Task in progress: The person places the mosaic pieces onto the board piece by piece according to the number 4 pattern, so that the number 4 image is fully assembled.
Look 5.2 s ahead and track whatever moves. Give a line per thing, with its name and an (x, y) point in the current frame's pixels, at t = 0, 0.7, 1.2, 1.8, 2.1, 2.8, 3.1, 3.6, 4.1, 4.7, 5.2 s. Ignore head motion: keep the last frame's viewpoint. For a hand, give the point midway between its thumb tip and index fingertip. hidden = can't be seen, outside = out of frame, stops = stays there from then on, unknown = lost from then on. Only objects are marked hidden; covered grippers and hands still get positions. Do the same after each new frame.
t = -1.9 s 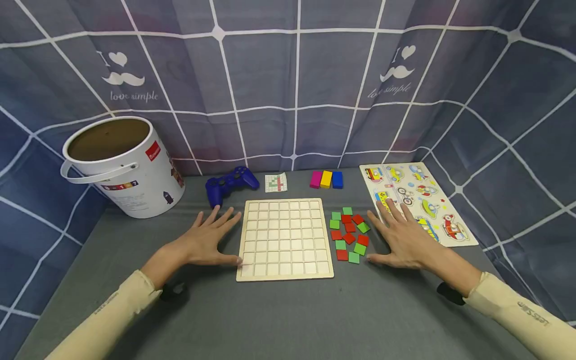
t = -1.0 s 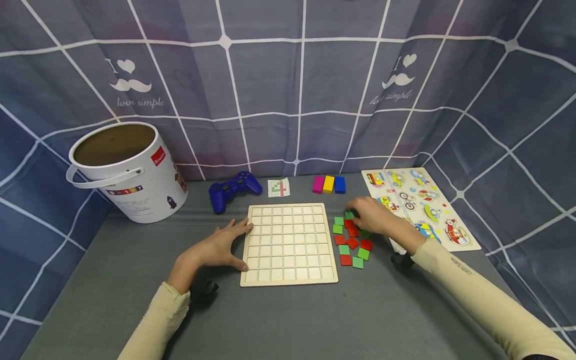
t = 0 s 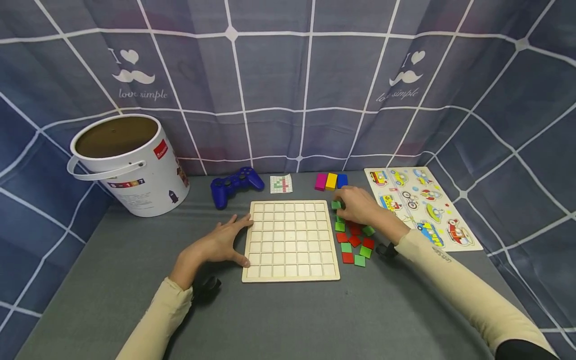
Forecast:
green square mosaic tile: (336, 205) (303, 207) stops
green square mosaic tile: (340, 219) (340, 219) (340, 219) (340, 219) (340, 219) (339, 213) (328, 209) (301, 213) (289, 216) stops
right hand: (334, 208) (303, 208) (299, 208) (335, 207) (338, 215) (336, 214) (324, 212) (298, 217) (290, 220) (323, 218) (336, 230)

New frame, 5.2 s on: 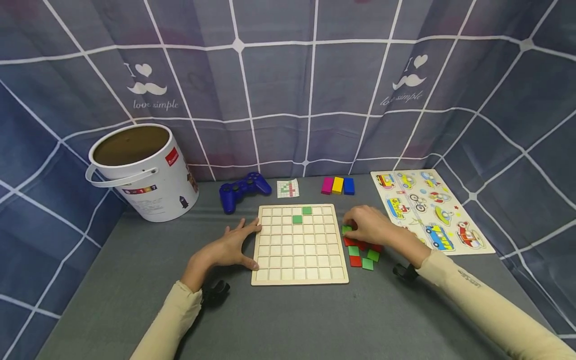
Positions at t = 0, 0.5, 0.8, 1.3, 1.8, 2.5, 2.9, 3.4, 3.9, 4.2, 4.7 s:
lime green square mosaic tile: (347, 230) (347, 229) (342, 224) (316, 223) (293, 226) (287, 229) stops
lime green square mosaic tile: (376, 234) (376, 234) (376, 234) (376, 234) (376, 234) (376, 234) (376, 234) (376, 234) (376, 233) (374, 229) (332, 231)
right hand: (342, 233) (342, 233) (338, 229) (313, 226) (291, 232) (296, 223) (338, 232) (378, 235) (375, 235) (372, 233) (329, 235)

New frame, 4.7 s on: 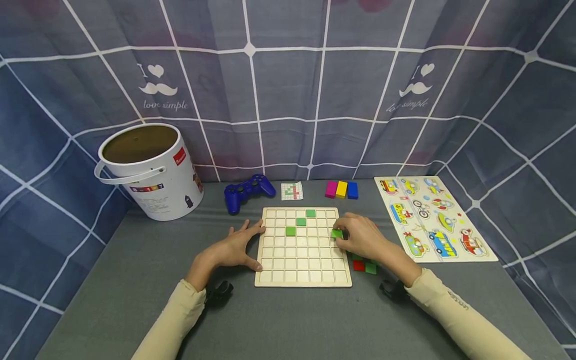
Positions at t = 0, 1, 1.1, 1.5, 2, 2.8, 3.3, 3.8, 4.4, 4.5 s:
lime green square mosaic tile: (337, 234) (284, 240) stops
right hand: (334, 237) (283, 243) (282, 244) (277, 243) (308, 244) (375, 259) (375, 267) (366, 272) stops

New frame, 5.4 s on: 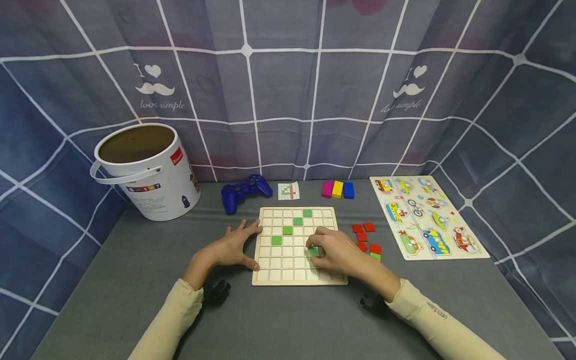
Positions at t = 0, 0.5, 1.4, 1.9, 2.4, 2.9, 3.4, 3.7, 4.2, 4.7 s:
green square mosaic tile: (312, 252) (286, 249) (277, 250) stops
lime green square mosaic tile: (375, 256) (375, 256) (375, 256) (375, 256) (375, 259) (375, 262) (375, 264) (371, 262) (339, 255) (311, 253)
right hand: (309, 256) (282, 253) (269, 256) (303, 259) (356, 263) (373, 271) (375, 269) (372, 267) (338, 260) (310, 257)

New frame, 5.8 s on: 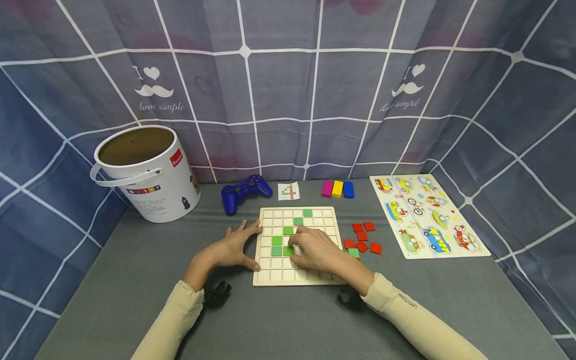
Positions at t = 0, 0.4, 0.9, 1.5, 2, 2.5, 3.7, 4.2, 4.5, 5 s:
green square mosaic tile: (354, 253) (354, 253) (354, 253) (368, 261) (359, 259) (327, 251) (299, 250) stops
right hand: (289, 255) (326, 253) (354, 258) (366, 266) (358, 263) (326, 255) (302, 252) (347, 229) (355, 226) (349, 227)

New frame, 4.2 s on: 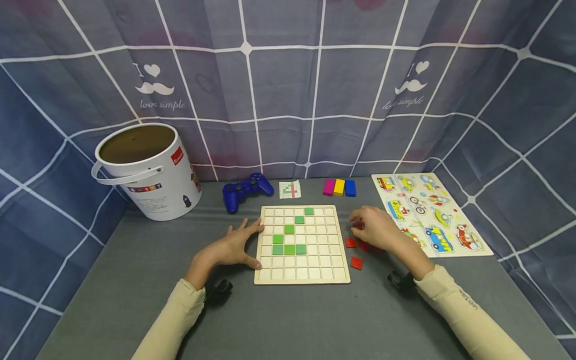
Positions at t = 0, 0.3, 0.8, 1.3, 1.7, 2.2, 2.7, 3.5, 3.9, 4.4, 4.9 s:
red square mosaic tile: (358, 225) (358, 225) (356, 222) (353, 219) (328, 217) (309, 219) stops
red square mosaic tile: hidden hidden hidden hidden hidden hidden hidden (369, 224) (369, 223) (356, 220) (329, 224)
right hand: (349, 228) (357, 225) (351, 226) (349, 223) (325, 221) (307, 223) (325, 218) (370, 226) (370, 228) (357, 223) (327, 226)

